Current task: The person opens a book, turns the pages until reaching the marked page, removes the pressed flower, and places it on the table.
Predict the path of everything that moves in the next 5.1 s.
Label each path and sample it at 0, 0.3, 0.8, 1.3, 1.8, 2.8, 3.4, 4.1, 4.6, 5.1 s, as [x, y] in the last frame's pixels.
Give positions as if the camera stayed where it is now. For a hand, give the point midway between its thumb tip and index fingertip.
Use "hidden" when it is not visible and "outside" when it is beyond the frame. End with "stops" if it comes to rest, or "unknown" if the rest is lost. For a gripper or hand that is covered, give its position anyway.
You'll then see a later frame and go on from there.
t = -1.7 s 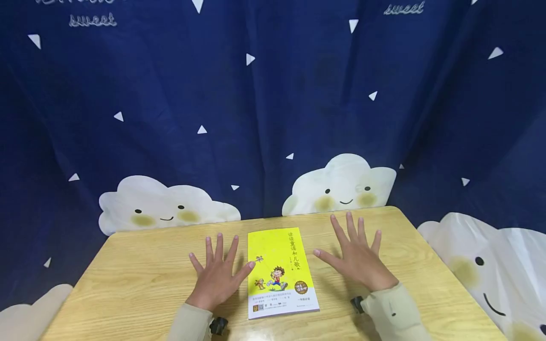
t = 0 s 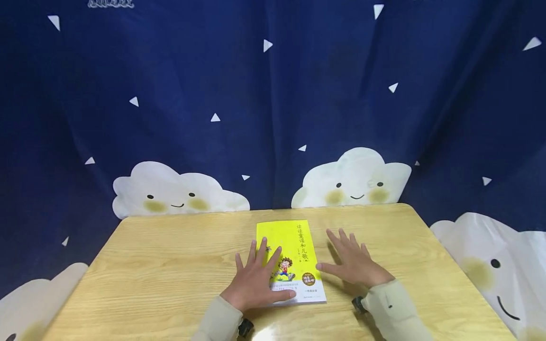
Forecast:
yellow children's book: [289, 260] [289, 260] [289, 260] [291, 260] [293, 257] [293, 252] [283, 254] [270, 253] [265, 253] [265, 253]
left hand: [289, 269] [293, 277] [294, 280] [296, 279] [297, 278] [285, 269] [268, 271] [260, 271] [220, 267] [216, 256]
right hand: [325, 246] [326, 256] [326, 261] [327, 261] [329, 260] [331, 260] [304, 260] [264, 272] [255, 275] [253, 277]

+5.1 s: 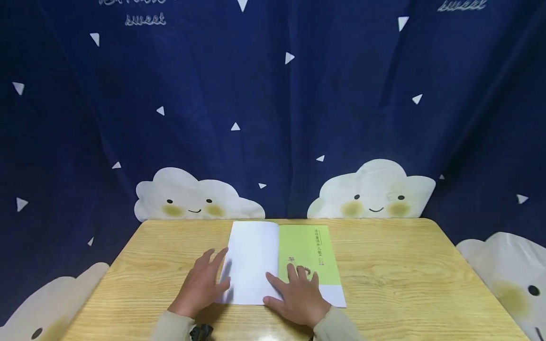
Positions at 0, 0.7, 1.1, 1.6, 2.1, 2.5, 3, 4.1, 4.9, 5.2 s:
yellow children's book: [280, 262] [280, 263] [284, 262] [288, 261] [289, 260] [287, 260] [287, 259] [288, 261] [292, 265] [293, 264]
left hand: [231, 263] [258, 282] [262, 280] [266, 279] stops
right hand: [267, 286] [270, 284] [293, 271] [326, 274] [329, 281] [329, 280] [328, 271] [307, 275] [298, 280] [293, 284]

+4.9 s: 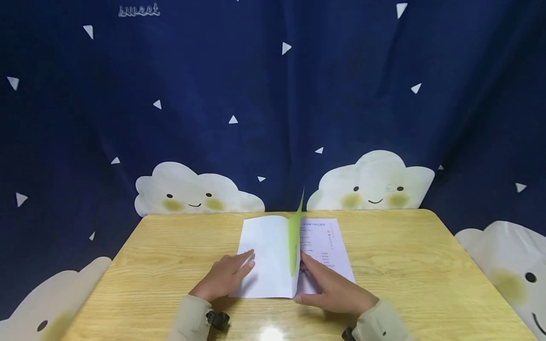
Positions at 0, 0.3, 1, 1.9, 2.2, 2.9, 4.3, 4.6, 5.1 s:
left hand: [256, 257] [241, 251] [233, 245] [240, 246] [255, 262] [264, 271] unknown
right hand: [298, 272] [292, 276] [275, 283] [270, 289] [269, 290] [270, 289] [336, 276] [334, 271] [335, 251]

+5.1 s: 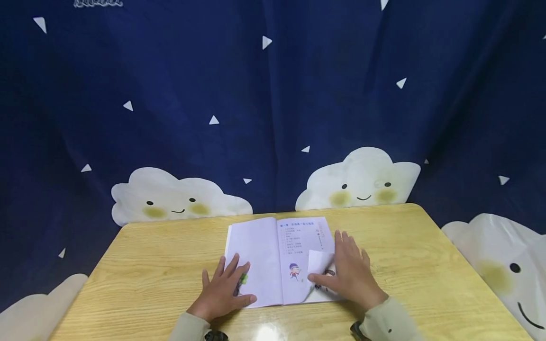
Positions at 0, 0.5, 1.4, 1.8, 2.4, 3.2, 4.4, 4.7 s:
right hand: [326, 253] [310, 264] [273, 279] [270, 282] [258, 290] [254, 298] [291, 282] [326, 274]

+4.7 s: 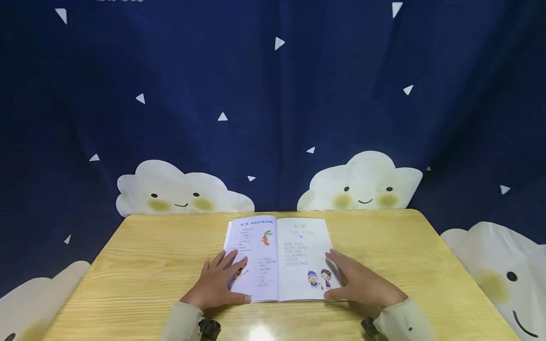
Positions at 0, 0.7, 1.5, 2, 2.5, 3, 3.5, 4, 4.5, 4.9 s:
right hand: [326, 272] [327, 277] [324, 273] [319, 275] [311, 272] [304, 260] [305, 252] [281, 262] [275, 264] [269, 265]

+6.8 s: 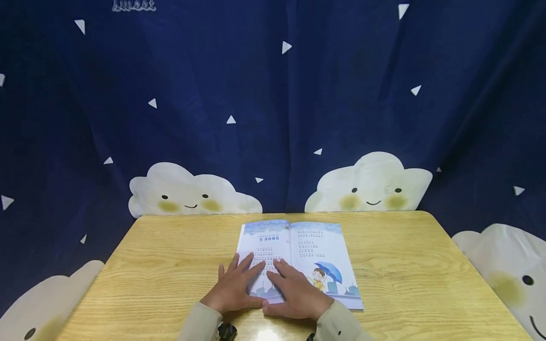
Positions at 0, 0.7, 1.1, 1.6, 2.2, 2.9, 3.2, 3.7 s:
right hand: [267, 287] [299, 274] [326, 274] [335, 280] [336, 280] [339, 256] [332, 259] [307, 266]

